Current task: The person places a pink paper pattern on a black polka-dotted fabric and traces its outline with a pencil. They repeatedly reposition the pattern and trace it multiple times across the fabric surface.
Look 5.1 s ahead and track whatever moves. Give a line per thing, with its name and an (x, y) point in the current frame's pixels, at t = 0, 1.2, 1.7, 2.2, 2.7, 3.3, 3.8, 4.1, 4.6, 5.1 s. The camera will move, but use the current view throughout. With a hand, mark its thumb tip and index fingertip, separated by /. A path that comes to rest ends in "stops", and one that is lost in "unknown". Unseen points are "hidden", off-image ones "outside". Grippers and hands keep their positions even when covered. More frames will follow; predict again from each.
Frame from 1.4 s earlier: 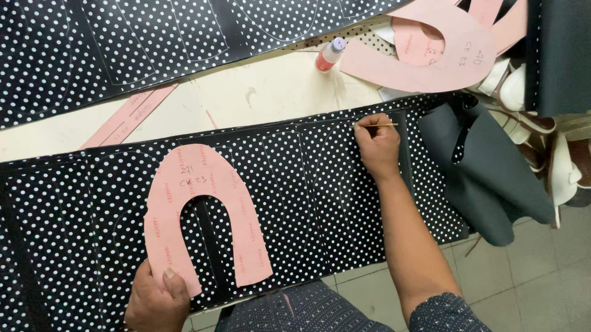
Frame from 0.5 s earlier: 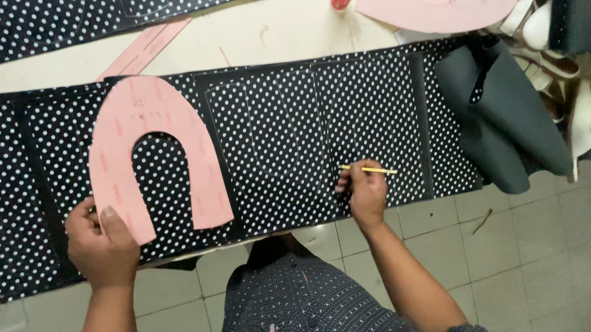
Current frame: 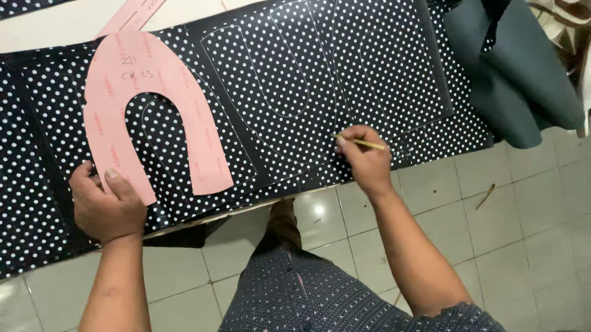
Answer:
pink U-shaped paper pattern (41): (141, 79) (145, 78) (149, 77) (99, 93) outside outside outside stops
thin yellow pencil: (361, 142) (341, 160) (353, 149) (369, 148) (383, 136) (161, 43) (215, 47) (232, 42) (225, 51) (216, 48)
black polka-dot fabric sheet: (245, 111) (245, 111) (245, 111) (201, 137) (199, 129) (147, 128) (166, 129) (171, 126) (174, 129) (169, 124)
left hand: (110, 170)/(90, 164) (113, 174)/(96, 166) (120, 166)/(100, 160) (63, 195)/(73, 192) outside outside (132, 155)/(119, 118) (118, 162)/(101, 126) (107, 170)/(88, 136) (108, 169)/(92, 135)
right hand: (342, 137)/(344, 135) (325, 162)/(327, 161) (335, 144)/(339, 142) (358, 128)/(357, 129) (368, 115)/(363, 120) (144, 28)/(144, 32) (204, 30)/(201, 33) (216, 34)/(217, 35) (204, 50)/(205, 44) (195, 47)/(199, 46)

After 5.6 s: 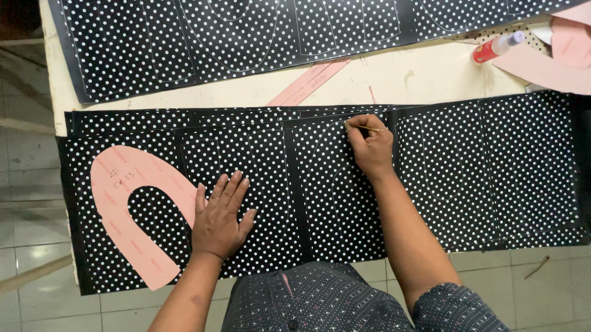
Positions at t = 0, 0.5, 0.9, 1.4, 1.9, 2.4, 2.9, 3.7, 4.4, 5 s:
pink U-shaped paper pattern (41): (132, 175) (132, 175) (132, 175) (132, 175) (132, 175) (125, 171) (82, 208) (79, 210) (77, 212) (86, 205)
thin yellow pencil: (364, 127) (323, 207) (313, 210) (294, 264) (289, 267) (305, 254) (309, 236) (154, 113) (158, 115) (230, 173)
left hand: (252, 209)/(244, 179) (253, 208)/(245, 177) (251, 192)/(245, 160) (264, 193)/(258, 160) (267, 195)/(260, 161) (258, 199)/(253, 165) (184, 252)/(177, 219) (195, 258)/(189, 223) (195, 260)/(190, 225) (194, 250)/(186, 217)
right hand: (348, 123)/(350, 121) (309, 211)/(310, 207) (298, 205)/(301, 203) (277, 260)/(277, 258) (277, 264)/(275, 262) (288, 252)/(291, 249) (293, 237)/(295, 236) (131, 113)/(133, 110) (143, 117)/(145, 116) (230, 170)/(221, 167)

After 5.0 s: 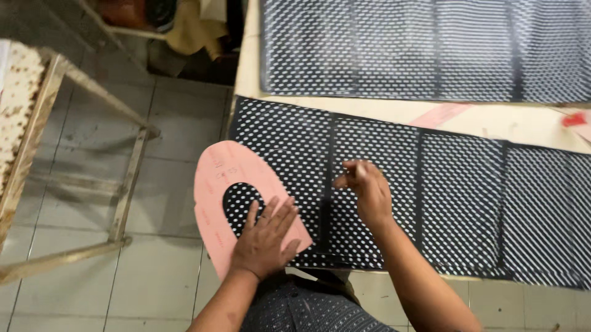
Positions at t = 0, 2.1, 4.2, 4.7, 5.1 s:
pink U-shaped paper pattern (41): (233, 172) (214, 171) (348, 178) stops
thin yellow pencil: (358, 171) outside hidden hidden hidden
black polka-dot fabric sheet: (434, 203) (398, 194) hidden (435, 119) outside
left hand: (297, 240)/(294, 207) (255, 214)/(255, 208) (461, 245)/(434, 177) (437, 160)/(438, 157) outside
right hand: (363, 168)/(347, 165) outside unknown

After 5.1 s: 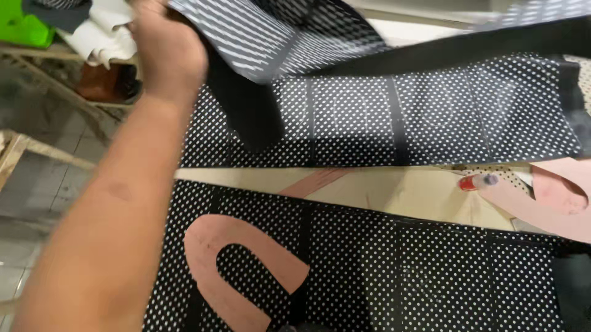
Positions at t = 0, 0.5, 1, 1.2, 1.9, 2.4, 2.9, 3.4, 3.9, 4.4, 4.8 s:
pink U-shaped paper pattern (41): (222, 235) (222, 235) (222, 235) (222, 235) (218, 235) (238, 233) (260, 253) (236, 250) outside (372, 302) (231, 269)
thin yellow pencil: hidden hidden outside (552, 178) (410, 237) (315, 277) outside hidden hidden hidden hidden
black polka-dot fabric sheet: (305, 41) (340, 103) (344, 126) (348, 124) (311, 78) stops
polka-dot fabric sheet with grey backing: (574, 290) (574, 290) (574, 290) (574, 290) (574, 290) (574, 290) (574, 290) outside outside (445, 286) (384, 271)
left hand: (172, 35)/(181, 3) (222, 139)/(225, 123) (248, 170)/(248, 152) (260, 170)/(259, 150) (224, 290)/(197, 265) (239, 287)/(220, 256) (239, 290)/(227, 265) (238, 296)/(200, 276) (282, 331)/(304, 321) (347, 299)/(340, 285) (248, 247)/(246, 234)
right hand: (568, 32)/(574, 28) (555, 118)/(562, 117) (557, 150)/(565, 147) (580, 146)/(588, 139) (367, 277)/(363, 266) (296, 286)/(310, 266) outside/(322, 320) outside outside/(548, 322) (410, 322)/(407, 297) outside

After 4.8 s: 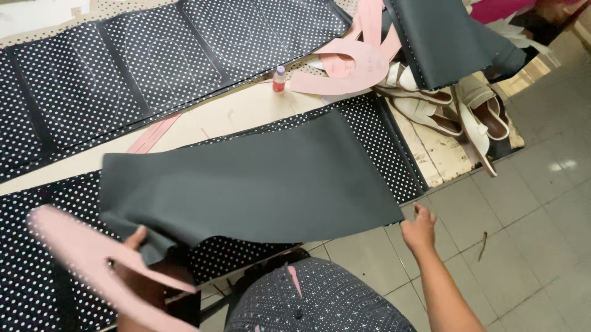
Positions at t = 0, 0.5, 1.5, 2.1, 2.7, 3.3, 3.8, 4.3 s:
pink U-shaped paper pattern (41): (92, 254) outside hidden outside (4, 195) (256, 153) (269, 164) (282, 153)
thin yellow pencil: hidden (371, 221) hidden hidden hidden hidden (372, 104) hidden
polka-dot fabric sheet with grey backing: (254, 189) (198, 232) (295, 252) (216, 215) (228, 210) (205, 205) stops
pink U-shaped paper pattern (40): (368, 65) (368, 65) (368, 65) (368, 65) (368, 65) (368, 65) (365, 70) (386, 100)
left hand: (104, 226)/(108, 221) (20, 302)/(27, 297) outside outside outside (224, 198)/(239, 198) (261, 210)/(261, 207) (281, 192)/(285, 183)
right hand: (405, 214)/(417, 195) (353, 227)/(366, 213) (489, 136)/(490, 120) (333, 177)/(341, 157) (322, 197)/(336, 173) (322, 193)/(315, 188) (360, 106)/(360, 94) (410, 112)/(412, 107)

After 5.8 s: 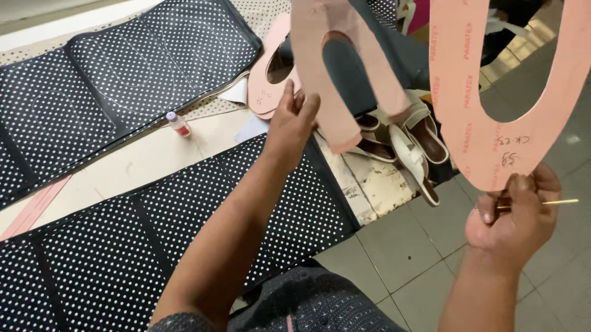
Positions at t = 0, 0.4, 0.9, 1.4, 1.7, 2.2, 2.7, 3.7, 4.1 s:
pink U-shaped paper pattern (41): (331, 22) (338, 36) (338, 36) hidden hidden hidden hidden hidden hidden
thin yellow pencil: (540, 204) (387, 217) (272, 228) (206, 247) (187, 245) (158, 242) (143, 268) (109, 325) hidden
polka-dot fabric sheet with grey backing: (152, 254) (152, 254) (152, 254) (152, 254) (152, 254) (152, 254) (126, 266) (105, 277) (104, 269)
pink U-shaped paper pattern (40): (334, 17) (335, 30) (335, 30) hidden hidden hidden hidden hidden hidden
pink U-shaped paper pattern (39): (503, 136) (367, 199) (253, 213) (197, 222) (190, 214) (146, 223) (119, 255) (115, 277) (90, 279)
left hand: (311, 104)/(306, 97) (232, 202)/(270, 195) (191, 311)/(201, 298) outside outside outside outside outside outside
right hand: (519, 181)/(526, 171) (396, 193)/(395, 182) (255, 239)/(254, 242) (188, 249)/(192, 254) (182, 241)/(190, 246) (146, 252)/(151, 255) (114, 284)/(121, 279) (105, 313)/(110, 306) (80, 315)/(86, 309)

